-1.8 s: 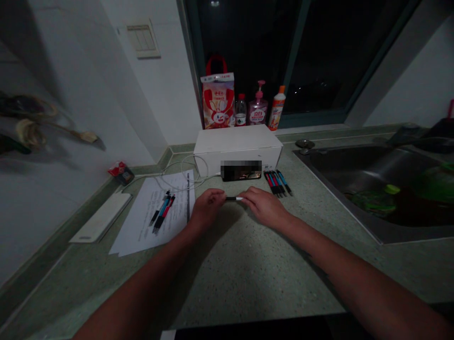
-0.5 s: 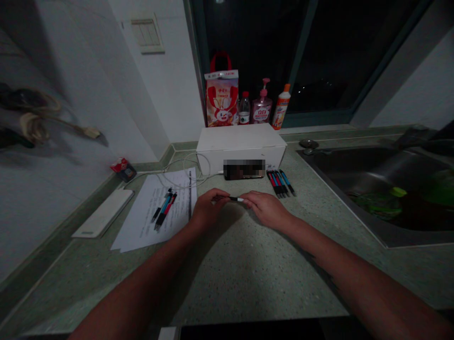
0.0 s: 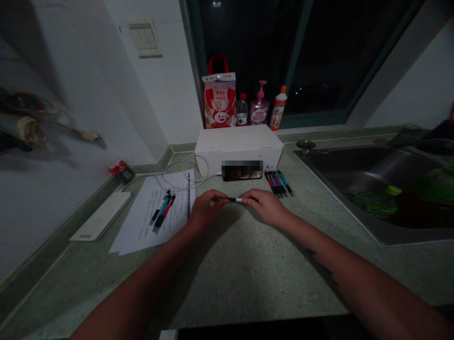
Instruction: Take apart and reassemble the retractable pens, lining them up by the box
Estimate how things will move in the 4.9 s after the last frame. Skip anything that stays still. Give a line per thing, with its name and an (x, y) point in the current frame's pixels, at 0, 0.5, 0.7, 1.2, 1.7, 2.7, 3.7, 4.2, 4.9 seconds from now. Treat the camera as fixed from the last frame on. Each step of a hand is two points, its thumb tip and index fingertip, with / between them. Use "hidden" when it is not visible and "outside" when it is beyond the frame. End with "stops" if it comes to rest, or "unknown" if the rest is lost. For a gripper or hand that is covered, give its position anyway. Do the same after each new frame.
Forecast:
white retractable pen: (238, 199) (245, 197) (245, 198) (245, 197) (248, 189) (284, 179) stops
red retractable pen: (165, 212) (165, 212) (165, 212) (165, 212) (165, 212) (165, 212) (208, 202) (237, 202) (239, 202)
black pen grip section: (159, 223) (159, 223) (159, 223) (159, 223) (159, 223) (159, 223) (204, 212) (225, 207) (227, 201)
left hand: (226, 200)/(226, 199) (238, 216)/(237, 215) (240, 221)/(240, 220) (239, 221)/(240, 220) (239, 216)/(241, 211) (230, 206)/(233, 200) (203, 204)/(205, 203) (230, 206)/(233, 203) (228, 203)/(232, 201)
right hand: (243, 200)/(241, 202) (249, 185)/(253, 179) (246, 188)/(252, 183) (247, 188)/(251, 181) (242, 191)/(240, 187) (285, 178)/(285, 178) (277, 175)/(273, 175) (245, 193)/(245, 199) (243, 200)/(244, 209)

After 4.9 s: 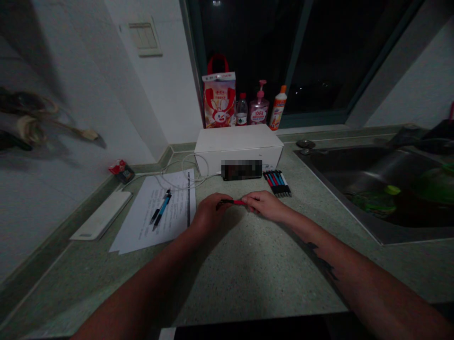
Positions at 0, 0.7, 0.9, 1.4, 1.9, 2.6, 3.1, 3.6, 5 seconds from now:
red retractable pen: (238, 202) (243, 200) (243, 200) (244, 201) (248, 193) (251, 184) (237, 199) (244, 193) (241, 200)
black pen grip section: (226, 201) (228, 202) (228, 202) (229, 204) (228, 200) (241, 223) stops
thin pen ink refill: hidden hidden hidden hidden (237, 197) (256, 222) stops
left hand: (228, 203)/(231, 201) (229, 204)/(233, 204) (230, 204)/(232, 204) (230, 201)/(230, 211) (225, 196)/(225, 209) (243, 222)/(240, 222) (234, 201)/(239, 202) (233, 210)/(236, 209) (245, 229)/(243, 224)
right hand: (242, 200)/(243, 208) (241, 204)/(238, 201) (241, 203)/(239, 205) (241, 204)/(240, 203) (246, 196)/(243, 196) (254, 186)/(244, 183) (241, 201)/(234, 200) (246, 195)/(242, 194) (246, 200)/(243, 198)

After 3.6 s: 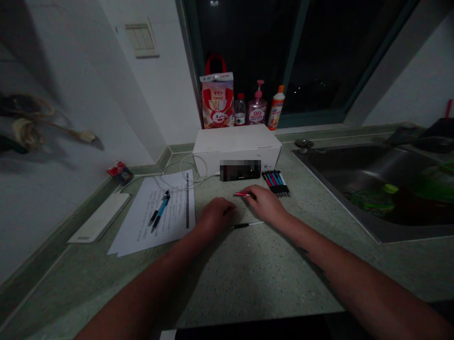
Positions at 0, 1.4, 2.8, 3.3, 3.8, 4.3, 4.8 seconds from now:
red retractable pen: (243, 194) (239, 200) stops
black pen grip section: (240, 226) (242, 225) (225, 206) (226, 208) (224, 203) (232, 203) (238, 201)
thin pen ink refill: (255, 223) (255, 223) (236, 205) (236, 215) (234, 211) stops
left hand: (232, 210)/(235, 210) (244, 229)/(242, 224) (225, 207)/(228, 208) (227, 210)/(230, 211) (226, 204)/(229, 203) (229, 205)/(234, 205) (228, 204)/(231, 213)
right hand: (244, 195)/(241, 194) (245, 200)/(242, 198) (246, 203)/(244, 204) (247, 213)/(245, 214) (242, 210)/(241, 208) (240, 202)/(239, 207) (241, 204)/(238, 199)

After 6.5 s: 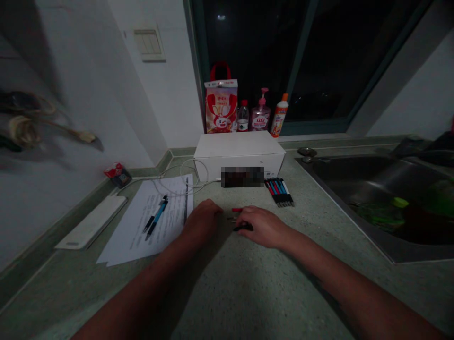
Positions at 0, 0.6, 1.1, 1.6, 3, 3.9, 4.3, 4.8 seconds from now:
black pen grip section: (243, 228) (245, 228) (243, 214) (237, 213) (239, 209) (245, 233) (247, 236) (247, 236)
left hand: (215, 212)/(222, 215) (220, 215)/(226, 214) (231, 216)/(233, 214) (232, 216)/(234, 214) (230, 211)/(230, 210) (237, 230)/(238, 228) (224, 216)/(227, 219) (226, 218)/(229, 223)
right hand: (240, 232)/(236, 229) (241, 233)/(239, 229) (239, 218)/(238, 214) (238, 214)/(234, 216) (238, 214)/(238, 208) (247, 220)/(245, 221) stops

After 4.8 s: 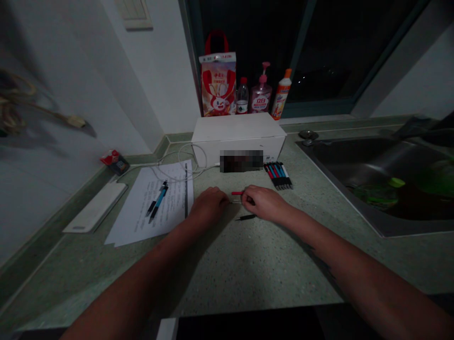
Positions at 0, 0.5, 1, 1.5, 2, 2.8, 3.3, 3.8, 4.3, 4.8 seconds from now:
red retractable pen: (238, 193) (238, 193) (240, 195) (239, 196) (247, 186) (250, 181) (248, 183) (251, 175) (250, 180) (250, 182)
black pen grip section: (246, 217) (246, 217) (246, 217) (246, 217) (246, 217) (246, 217) (246, 217) (246, 217) (247, 217) (221, 184)
thin pen ink refill: (237, 203) (237, 203) (237, 203) (237, 203) (246, 207) (233, 186) (233, 185) (245, 164) (239, 171) (241, 180)
left hand: (225, 201)/(228, 206) (230, 203)/(233, 206) (228, 198)/(232, 200) (228, 195)/(230, 197) (231, 205)/(232, 207) (221, 186)/(227, 187) (220, 186)/(227, 186) (240, 210)/(241, 199) (244, 219)/(247, 218) (220, 187)/(226, 182)
right hand: (245, 201)/(245, 204) (241, 203)/(241, 205) (246, 194)/(245, 195) (243, 196)/(241, 197) (247, 188)/(246, 188) (253, 182)/(249, 182) (250, 184)/(248, 184) (252, 183)/(245, 169) (254, 184)/(243, 174) (256, 185)/(244, 179)

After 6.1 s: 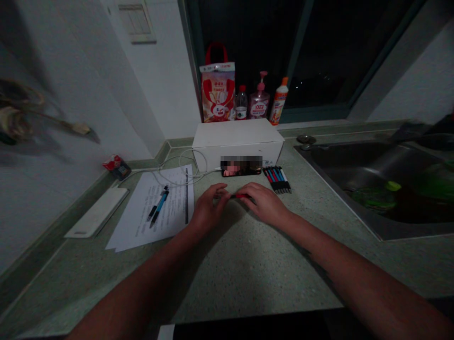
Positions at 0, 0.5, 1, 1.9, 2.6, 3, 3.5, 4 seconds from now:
black pen grip section: (232, 195) (230, 195) (231, 195) (232, 195) (231, 196) (231, 192) (239, 206) (239, 206)
left hand: (227, 195)/(228, 188) (226, 196)/(227, 195) (225, 195)/(226, 195) (226, 194)/(226, 194) (226, 197)/(229, 199) (226, 197)/(226, 197) (237, 213)/(237, 214) (237, 213)/(237, 213)
right hand: (240, 198)/(236, 197) (241, 197)/(235, 197) (241, 196)/(236, 195) (241, 196)/(235, 196) (242, 197)/(236, 198) (248, 183)/(249, 178) (247, 185)/(251, 175) (247, 184)/(250, 173)

